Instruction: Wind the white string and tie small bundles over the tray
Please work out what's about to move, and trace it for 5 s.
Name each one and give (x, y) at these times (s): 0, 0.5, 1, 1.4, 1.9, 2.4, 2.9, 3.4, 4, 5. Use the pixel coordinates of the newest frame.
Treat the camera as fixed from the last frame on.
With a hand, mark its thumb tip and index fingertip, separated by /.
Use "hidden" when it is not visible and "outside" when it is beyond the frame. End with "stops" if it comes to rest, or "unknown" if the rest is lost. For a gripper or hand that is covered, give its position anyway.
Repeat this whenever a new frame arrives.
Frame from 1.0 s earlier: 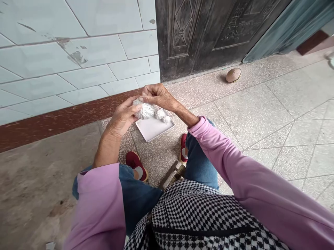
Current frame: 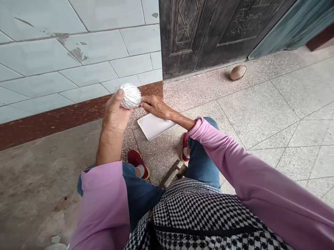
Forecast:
large white string ball: (129, 96) (129, 99) (152, 112) (134, 99) (135, 96) (137, 100) (140, 100) (127, 92) (144, 110) (130, 90)
small white string ball: (163, 123) (158, 126) (153, 129) stops
left hand: (127, 89)/(123, 89) (139, 94)/(130, 94) (152, 99)/(154, 106) (129, 84)/(134, 94) (131, 93)/(127, 91) (144, 106)/(139, 95) (145, 106)/(139, 97) (130, 88)/(120, 89) (151, 115)/(146, 105) (129, 86)/(131, 85)
right hand: (138, 104)/(145, 108) (127, 97)/(140, 105) (145, 80)/(157, 94) (134, 90)/(145, 97) (142, 99)/(145, 102) (136, 111)/(140, 103) (141, 110)/(144, 103) (138, 105)/(141, 112) (136, 96)/(147, 104) (143, 102)/(148, 108)

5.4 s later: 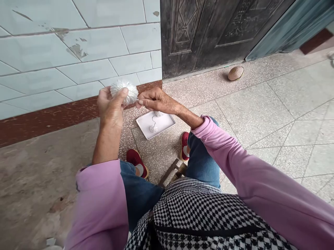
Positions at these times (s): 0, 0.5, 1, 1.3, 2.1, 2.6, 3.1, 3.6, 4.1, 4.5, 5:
large white string ball: (124, 92) (143, 101) (143, 100) (132, 92) (137, 100) (143, 104) (147, 102) (124, 93) (137, 98) (148, 103) (147, 101)
small white string ball: (153, 128) (155, 125) (157, 124) (157, 124) (160, 126) (168, 121) stops
left hand: (131, 88)/(115, 87) (146, 96)/(142, 94) (138, 99)/(140, 92) (125, 89)/(125, 88) (143, 101)/(131, 92) (149, 103)/(139, 95) (145, 101)/(141, 94) (125, 91)/(115, 89) (141, 96)/(129, 92) (151, 103)/(141, 96) (143, 103)/(139, 93)
right hand: (127, 100)/(139, 108) (128, 85)/(150, 92) (128, 80)/(149, 89) (131, 85)/(146, 97) (127, 85)/(146, 94) (128, 89)/(147, 95) (130, 86)/(147, 91) (131, 107)/(140, 112) (130, 81)/(144, 92) (135, 80)/(151, 91) (132, 80)/(149, 92)

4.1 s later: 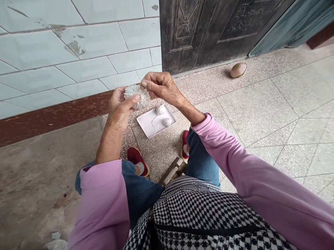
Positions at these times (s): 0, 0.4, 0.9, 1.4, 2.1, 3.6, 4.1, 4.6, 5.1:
large white string ball: (137, 97) (148, 101) (146, 100) (121, 90) (145, 103) (140, 101) (142, 101) (125, 86) (131, 93)
small white string ball: (166, 122) (166, 122) (166, 122) (166, 122) (166, 122) (159, 120) stops
left hand: (140, 94)/(129, 90) (150, 101)/(141, 94) (142, 102)/(138, 91) (122, 89)/(108, 86) (144, 105)/(139, 93) (142, 105)/(134, 91) (137, 106)/(135, 91) (122, 92)/(114, 82) (132, 96)/(127, 89)
right hand: (129, 79)/(143, 91) (134, 78)/(150, 89) (131, 78)/(149, 90) (130, 105)/(142, 110) (132, 78)/(150, 89) (130, 80)/(149, 91) (127, 80)/(146, 90) (127, 96)/(131, 97) (128, 99)/(137, 96)

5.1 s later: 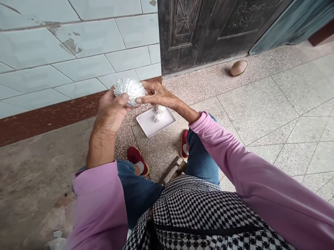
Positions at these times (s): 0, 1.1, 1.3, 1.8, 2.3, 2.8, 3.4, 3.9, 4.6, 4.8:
large white string ball: (129, 92) (136, 98) (139, 101) (144, 104) (142, 98) (125, 91) (126, 93) (140, 102) (139, 98) (127, 92)
small white string ball: (157, 117) (157, 117) (157, 117) (157, 117) (157, 117) (157, 117) (146, 126) stops
left hand: (130, 96)/(125, 89) (141, 101)/(130, 92) (146, 105)/(135, 94) (150, 111)/(141, 97) (140, 104)/(136, 90) (127, 93)/(112, 87) (137, 98)/(114, 85) (145, 106)/(135, 92) (134, 101)/(133, 87) (123, 94)/(120, 86)
right hand: (126, 98)/(136, 95) (125, 79)/(141, 92) (125, 88)/(141, 95) (129, 84)/(147, 90) (129, 80)/(146, 88) (134, 101)/(140, 106) (124, 95)/(140, 101) (128, 88)/(145, 94) (129, 86)/(146, 91) (132, 94)/(143, 100)

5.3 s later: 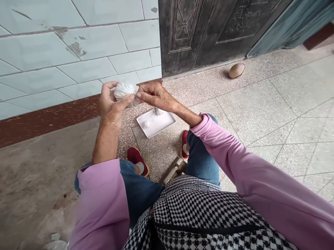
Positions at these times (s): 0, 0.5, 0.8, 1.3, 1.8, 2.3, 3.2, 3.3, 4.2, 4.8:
large white string ball: (127, 93) (143, 103) (143, 97) (124, 89) (137, 97) (143, 101) (125, 89) (126, 91) (141, 100) (125, 88)
left hand: (134, 96)/(114, 85) (146, 108)/(137, 93) (140, 102)/(136, 88) (127, 90)/(112, 82) (142, 102)/(127, 89) (139, 105)/(139, 90) (126, 90)/(110, 84) (133, 93)/(111, 85) (146, 106)/(135, 92) (126, 90)/(119, 84)
right hand: (124, 96)/(139, 105) (131, 82)/(149, 92) (135, 77)/(148, 90) (133, 104)/(140, 110) (128, 80)/(143, 92) (132, 79)/(148, 88) (135, 101)/(140, 108) (132, 98)/(140, 106) (130, 79)/(149, 92) (136, 94)/(144, 100)

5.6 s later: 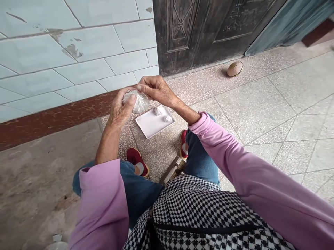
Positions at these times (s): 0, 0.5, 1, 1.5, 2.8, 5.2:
large white string ball: (134, 98) (141, 102) (144, 101) (141, 103) (135, 99) (140, 105)
right hand: (122, 81)/(141, 92) (123, 82)/(144, 89) (129, 82)/(144, 90) (124, 90)/(143, 90) (122, 81)/(145, 89) (130, 97)/(146, 95)

